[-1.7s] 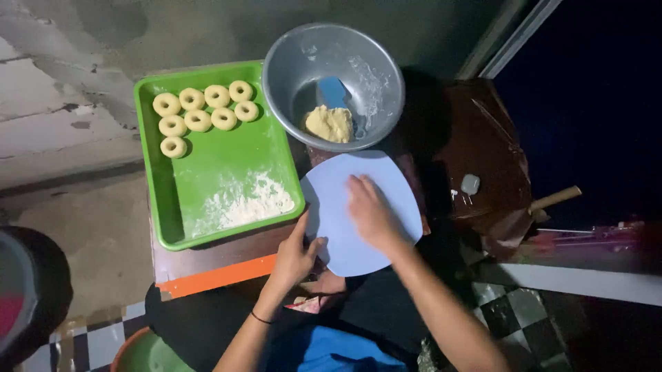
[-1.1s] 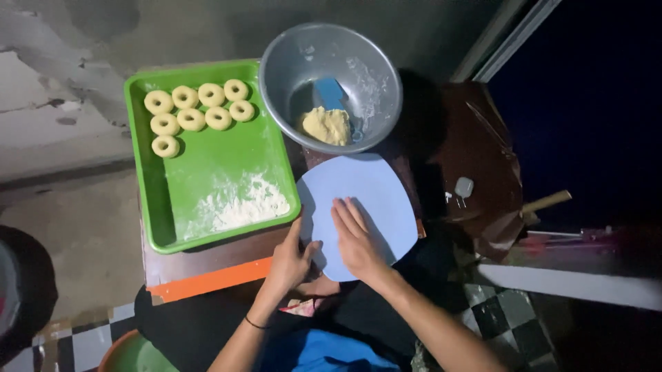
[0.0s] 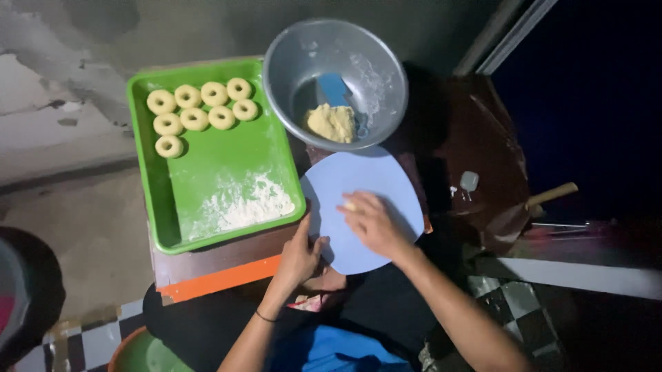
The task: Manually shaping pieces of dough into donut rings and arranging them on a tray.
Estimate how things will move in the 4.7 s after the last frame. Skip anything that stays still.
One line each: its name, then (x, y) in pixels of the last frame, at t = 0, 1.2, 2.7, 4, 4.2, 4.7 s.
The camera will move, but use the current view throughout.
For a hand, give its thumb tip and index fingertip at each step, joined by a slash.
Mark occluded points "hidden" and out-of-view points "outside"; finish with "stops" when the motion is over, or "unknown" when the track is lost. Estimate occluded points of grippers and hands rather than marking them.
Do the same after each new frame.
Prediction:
small round piece of dough: (350, 207) hidden (367, 179) (352, 213) (360, 198) (353, 199)
left hand: (322, 240)/(313, 214) (326, 247)/(317, 215) (321, 242)/(326, 239) (329, 230)/(331, 228) stops
right hand: (345, 219)/(338, 210) (335, 195)/(336, 176) (355, 188)/(357, 181) (350, 222)/(337, 211) (356, 203)/(353, 183) (369, 193)/(363, 178)

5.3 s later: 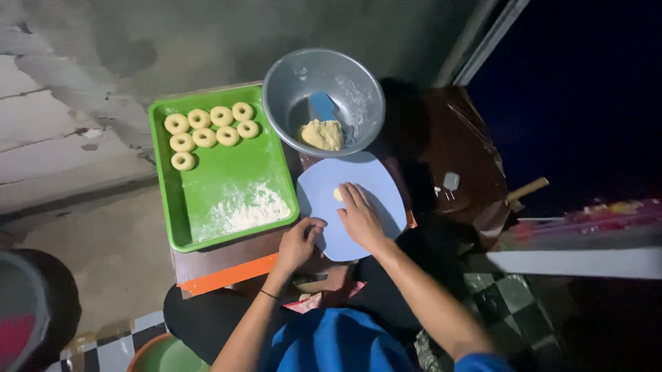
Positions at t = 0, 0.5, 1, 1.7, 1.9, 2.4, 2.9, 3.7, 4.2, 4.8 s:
small round piece of dough: (339, 193) (348, 202) (362, 204) (358, 207) (356, 208) (360, 209) (361, 214) (363, 219) (359, 224) (367, 223)
left hand: (317, 230)/(324, 226) (317, 238)/(319, 222) (362, 218)/(361, 196) (357, 215)/(350, 198) (355, 216)/(352, 198) (353, 215)/(358, 200) (361, 225)/(364, 204) (367, 233)/(366, 206) (366, 236)/(366, 210) (368, 233)/(363, 216)
right hand: (340, 210)/(341, 186) (360, 203)/(357, 195) (370, 220)/(374, 195) (368, 214)/(364, 197) (366, 211)/(362, 203) (360, 224)/(363, 201) (372, 228)/(371, 207) (372, 226)/(372, 211) (372, 228)/(374, 216) (370, 236)/(375, 213)

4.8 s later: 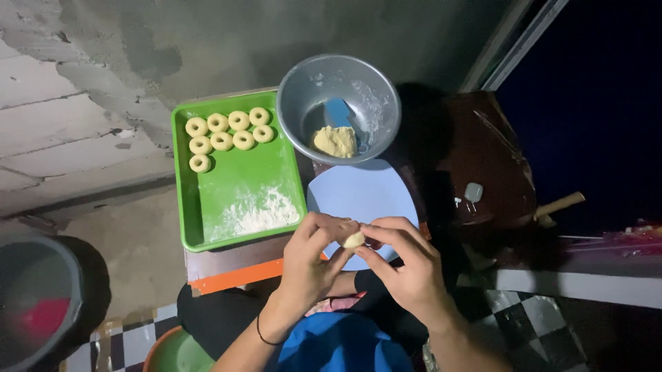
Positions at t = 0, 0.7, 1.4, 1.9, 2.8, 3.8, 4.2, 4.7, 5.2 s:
small round piece of dough: (354, 240) (355, 240) (351, 241) (349, 239) (346, 243) (343, 243) (339, 242) (340, 236) (337, 235)
left hand: (358, 249)/(352, 232) (365, 251)/(367, 226) (361, 254)/(356, 230) (358, 263)/(348, 221) (352, 257)/(352, 234) (348, 257)/(351, 231) (342, 256)/(344, 229) (342, 252)/(342, 225) (337, 249)/(340, 223)

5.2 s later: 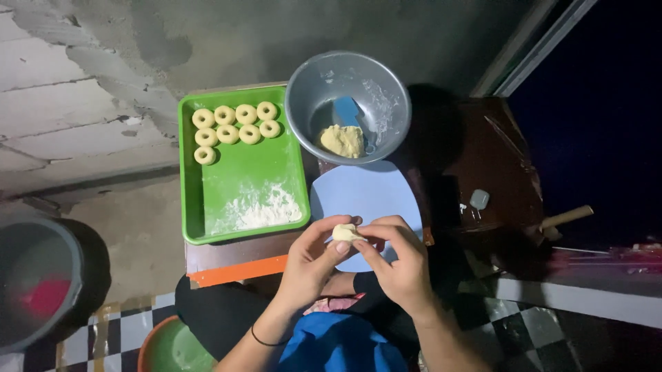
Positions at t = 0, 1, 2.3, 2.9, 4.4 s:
small round piece of dough: (345, 232) (351, 219) (342, 219) (355, 225) (373, 199)
left hand: (345, 247)/(349, 220) (352, 226)/(355, 209) (349, 233)/(347, 197) (342, 216)/(360, 202) (325, 241)/(335, 231)
right hand: (356, 244)/(360, 231) (368, 226)/(360, 210) (402, 220)/(389, 189) (350, 238)/(360, 207) (366, 203)/(368, 186)

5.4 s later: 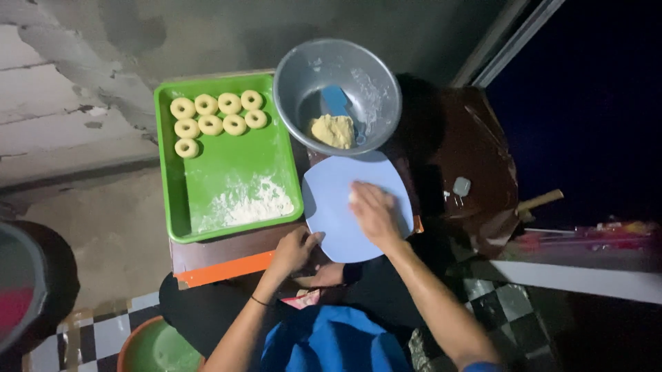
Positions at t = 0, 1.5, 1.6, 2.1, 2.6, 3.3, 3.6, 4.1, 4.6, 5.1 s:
right hand: (348, 204)/(347, 189) (355, 207)/(353, 187) (351, 204)/(349, 188) (337, 198)/(344, 174) (325, 206)/(334, 177) (333, 108)/(334, 110) (358, 119)/(356, 109) (360, 197)/(361, 194) (363, 214)/(353, 210) (369, 217)/(353, 202)

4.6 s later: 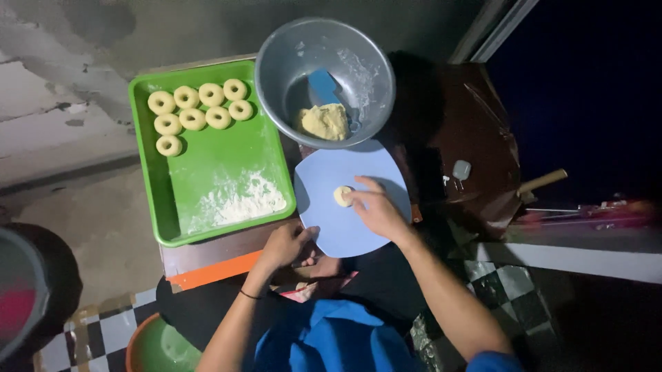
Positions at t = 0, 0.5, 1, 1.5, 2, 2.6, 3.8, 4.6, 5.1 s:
right hand: (358, 203)/(347, 199) (364, 206)/(346, 191) (353, 203)/(333, 187) (360, 200)/(347, 183) (364, 193)/(349, 165) (369, 190)/(350, 172) (363, 192)/(341, 178) (355, 209)/(342, 207) (354, 204)/(337, 198)

